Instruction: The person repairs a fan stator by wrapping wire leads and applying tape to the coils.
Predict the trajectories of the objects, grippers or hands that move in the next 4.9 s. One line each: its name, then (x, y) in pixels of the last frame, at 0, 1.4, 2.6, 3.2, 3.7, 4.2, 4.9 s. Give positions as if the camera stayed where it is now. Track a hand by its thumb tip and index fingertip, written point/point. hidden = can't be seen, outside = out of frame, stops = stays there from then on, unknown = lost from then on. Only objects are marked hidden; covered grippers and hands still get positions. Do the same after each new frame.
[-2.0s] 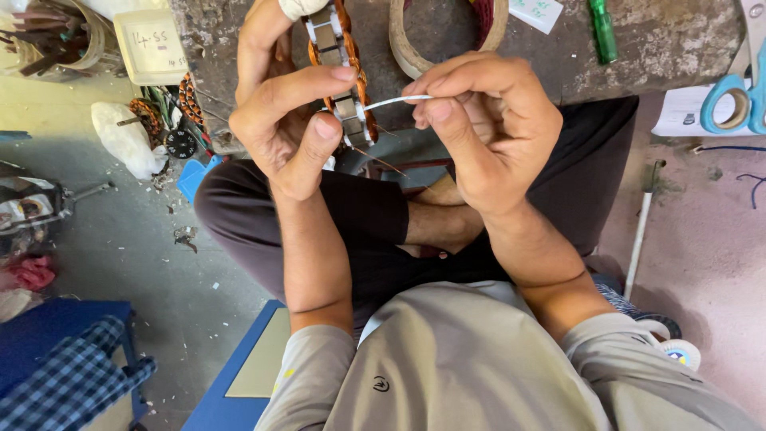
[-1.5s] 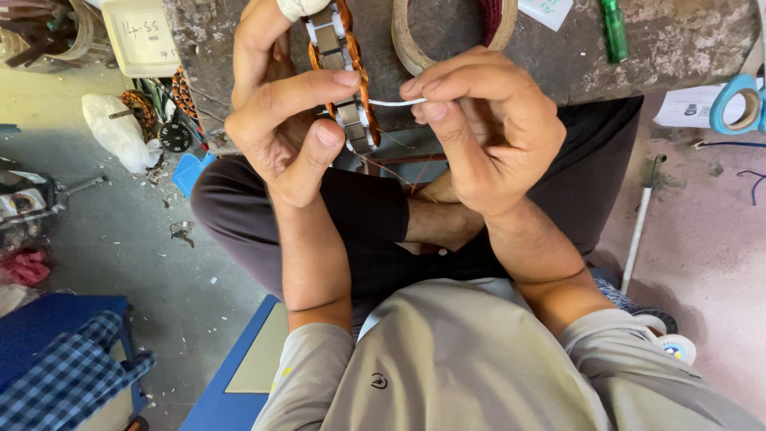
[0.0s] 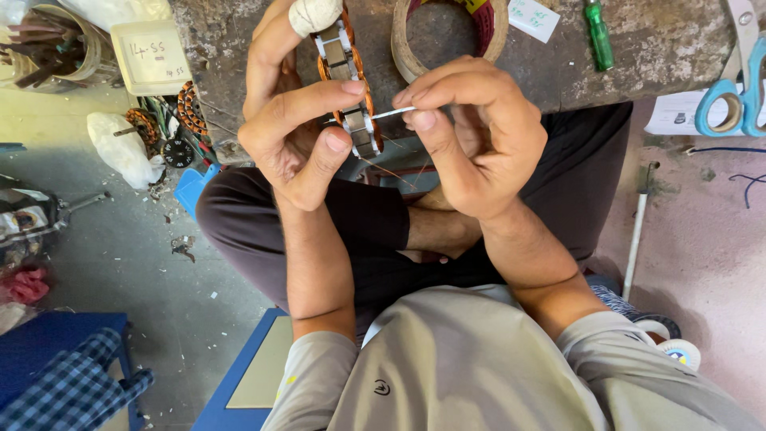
thin white insulating sleeve: (389, 114) (370, 114) (321, 124) (321, 124) (321, 124) (321, 124) (335, 121)
left hand: (345, 138)/(356, 87) (383, 153)/(359, 79) (378, 161)/(359, 74) (402, 181)/(390, 165) (405, 178)/(384, 162) (365, 149)/(349, 141) (336, 127)/(321, 109)
right hand: (416, 109)/(428, 90) (384, 112)/(391, 98) (451, 114)/(435, 86) (395, 160)/(403, 145) (397, 155)/(404, 136) (407, 146)/(416, 124) (420, 99)/(432, 89)

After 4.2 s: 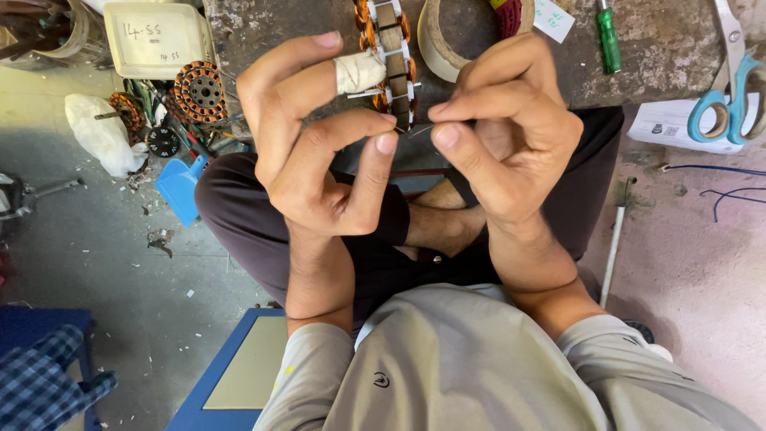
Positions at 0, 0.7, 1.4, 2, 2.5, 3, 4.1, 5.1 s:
thin white insulating sleeve: (373, 92) (376, 94) (380, 97) (373, 106) (371, 113) (370, 111) (371, 108) (364, 99)
left hand: (396, 128)/(382, 119) (369, 105)/(354, 86) (375, 97)/(364, 88) (381, 104)/(367, 95) (372, 102)/(358, 103) (375, 102)/(362, 100) (375, 102)/(359, 98) (314, 120)/(296, 120)
right hand: (437, 129)/(446, 108) (446, 87)/(459, 77) (409, 99)/(425, 74) (434, 92)/(446, 73) (425, 93)/(434, 84) (441, 96)/(450, 83) (427, 108)/(445, 91) (401, 127)/(434, 81)

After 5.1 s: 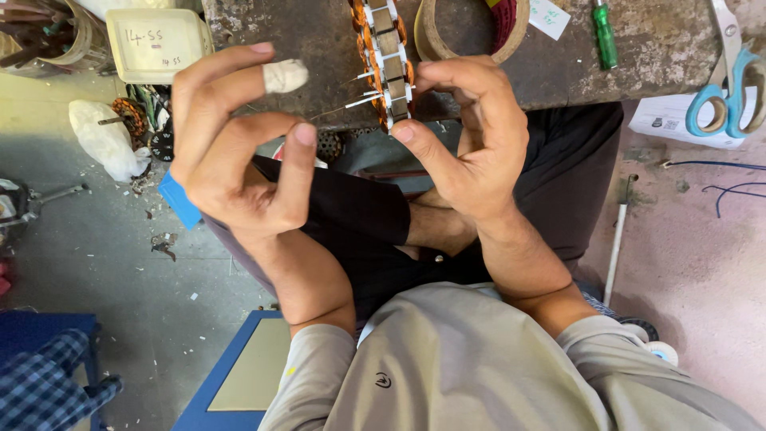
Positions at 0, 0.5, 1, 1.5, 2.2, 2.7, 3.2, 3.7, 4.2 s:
copper-wound fan stator: (387, 57) (385, 57) (385, 58) (387, 58) (383, 57) (381, 56) (381, 56) (378, 46) (378, 39)
thin white insulating sleeve: (364, 101) (364, 101) (362, 95) (365, 98) (360, 97) (360, 96) (337, 32) stops
left hand: (314, 120)/(296, 120) (333, 117)/(313, 99) (345, 100)/(336, 100) (350, 105)/(332, 109) (333, 100)/(335, 94) (329, 98)/(330, 100) (387, 144)/(397, 123) (355, 107)/(332, 109) (352, 68)/(326, 62)
right hand: (400, 126)/(432, 80) (396, 123)/(429, 78) (398, 125)/(432, 85) (400, 127)/(435, 94) (397, 128)/(428, 88) (397, 124)/(420, 82) (460, 102)/(477, 73) (398, 111)/(431, 59) (394, 98)/(424, 55)

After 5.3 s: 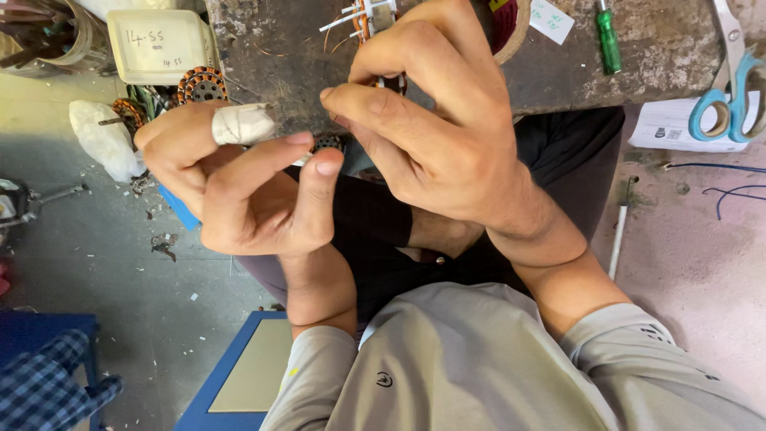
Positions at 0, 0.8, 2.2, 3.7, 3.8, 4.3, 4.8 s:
copper-wound fan stator: (378, 17) (384, 44) (384, 44) (386, 49) (387, 49) (384, 56) (386, 39)
left hand: (354, 154)/(304, 142) (390, 126)/(374, 112) (352, 87)/(349, 86) (363, 64)/(348, 51) (366, 62)/(347, 48) (412, 94)/(388, 29) (413, 93)/(385, 24)
right hand: (351, 115)/(332, 93) (392, 129)/(413, 104) (424, 74)/(437, 58) (416, 48)/(423, 40) (420, 42)/(429, 46) (543, 20)/(538, 22) (568, 92)/(577, 98)

